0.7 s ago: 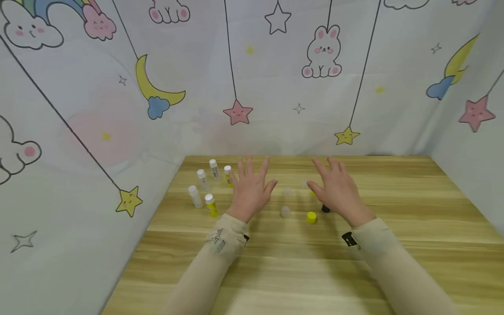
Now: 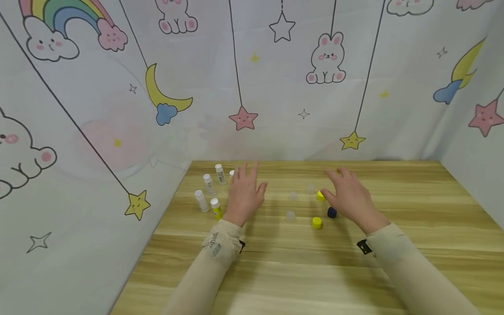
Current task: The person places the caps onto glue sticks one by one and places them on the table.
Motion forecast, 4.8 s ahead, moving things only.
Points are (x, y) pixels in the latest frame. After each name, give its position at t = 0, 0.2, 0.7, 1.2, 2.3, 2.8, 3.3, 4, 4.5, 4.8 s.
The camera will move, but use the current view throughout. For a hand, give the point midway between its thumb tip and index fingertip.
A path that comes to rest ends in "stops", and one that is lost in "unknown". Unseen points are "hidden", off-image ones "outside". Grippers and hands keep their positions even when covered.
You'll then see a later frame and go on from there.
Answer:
black glue stick: hidden hidden (246, 190) (246, 190) (247, 193) (248, 193) (249, 191) (252, 186) (255, 183) (258, 181)
dark blue cap: (332, 213) (332, 213) (332, 213) (332, 213) (328, 210) (329, 211) (332, 207) (334, 201) (333, 196) (332, 194)
left hand: (258, 172) (255, 173) (249, 177) (244, 182) (244, 193) (246, 193) (247, 191) (250, 186) (252, 184) (256, 182)
right hand: (318, 180) (320, 186) (319, 196) (320, 202) (319, 209) (321, 211) (324, 207) (324, 200) (322, 196) (321, 193)

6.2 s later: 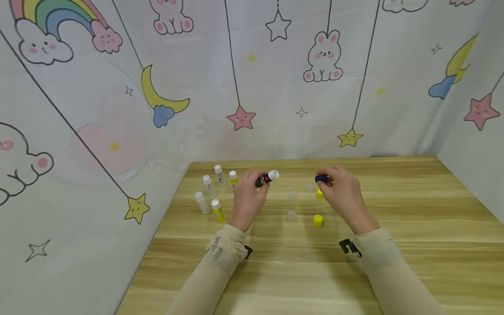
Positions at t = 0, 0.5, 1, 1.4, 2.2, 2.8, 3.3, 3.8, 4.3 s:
black glue stick: (266, 179) (271, 180) (279, 181) (282, 182) (286, 186) stops
dark blue cap: (322, 179) (316, 176) (313, 177) (308, 179) (303, 181) (303, 183) (301, 184) stops
left hand: (263, 179) (268, 180) (276, 181) (277, 183) (281, 185) stops
right hand: (311, 178) (306, 176) (304, 176) (299, 178) (295, 179) (294, 181) (292, 182) stops

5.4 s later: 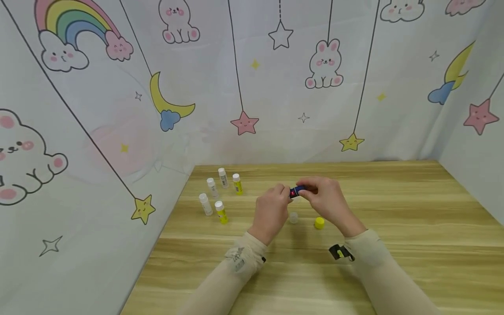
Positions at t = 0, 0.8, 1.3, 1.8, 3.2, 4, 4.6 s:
black glue stick: (292, 192) (292, 196) (290, 194) (292, 193) (322, 196) (341, 201) (354, 205)
dark blue cap: (300, 189) (300, 193) (299, 189) (304, 188) (334, 189) (353, 193) (367, 196)
left hand: (284, 194) (283, 196) (285, 194) (281, 194) (262, 191) (245, 190) (233, 192)
right hand: (292, 187) (291, 191) (290, 188) (295, 186) (323, 188) (341, 193) (353, 197)

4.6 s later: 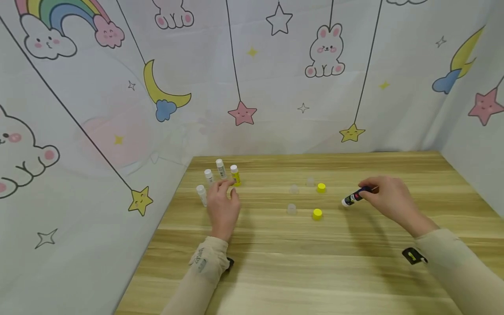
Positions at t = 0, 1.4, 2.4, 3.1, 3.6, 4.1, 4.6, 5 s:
black glue stick: (353, 199) (391, 201) (418, 205) hidden hidden hidden (437, 208) (437, 208)
dark blue cap: (366, 190) (405, 191) (432, 194) hidden hidden hidden hidden hidden
left hand: (230, 185) (219, 190) (217, 194) (216, 200) stops
right hand: (352, 190) (387, 192) (414, 193) unknown

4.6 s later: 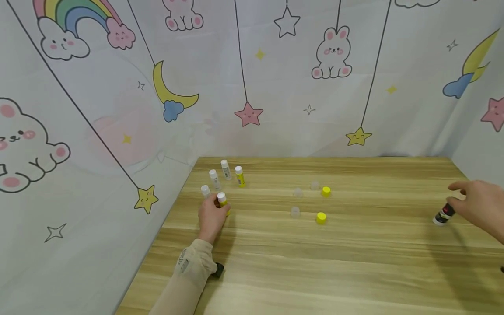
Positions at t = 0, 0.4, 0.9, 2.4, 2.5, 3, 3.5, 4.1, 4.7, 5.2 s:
yellow glue stick: (223, 202) (224, 201) (225, 200) (233, 198) (234, 198) (235, 198) stops
left hand: (223, 200) (223, 199) (225, 198) (233, 197) (234, 196) (234, 196) stops
right hand: (443, 193) (444, 189) (436, 186) (362, 195) (359, 196) (346, 199) (336, 202) (323, 206) (315, 210) (312, 214)

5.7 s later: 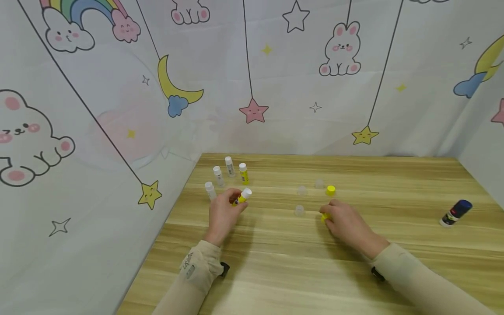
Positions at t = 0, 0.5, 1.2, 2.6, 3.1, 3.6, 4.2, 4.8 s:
yellow glue stick: (243, 198) (245, 197) (248, 196) (257, 200) (262, 199) (267, 199) (272, 198) (275, 198)
yellow cap: (324, 217) (327, 215) (330, 209) (330, 202) (328, 200) (325, 199) (321, 194) (319, 191)
left hand: (242, 197) (244, 196) (248, 195) (258, 198) (262, 198) (267, 198) (272, 198) (276, 198)
right hand: (318, 215) (320, 213) (324, 207) (324, 201) (323, 199) (320, 197) (316, 193) (313, 191)

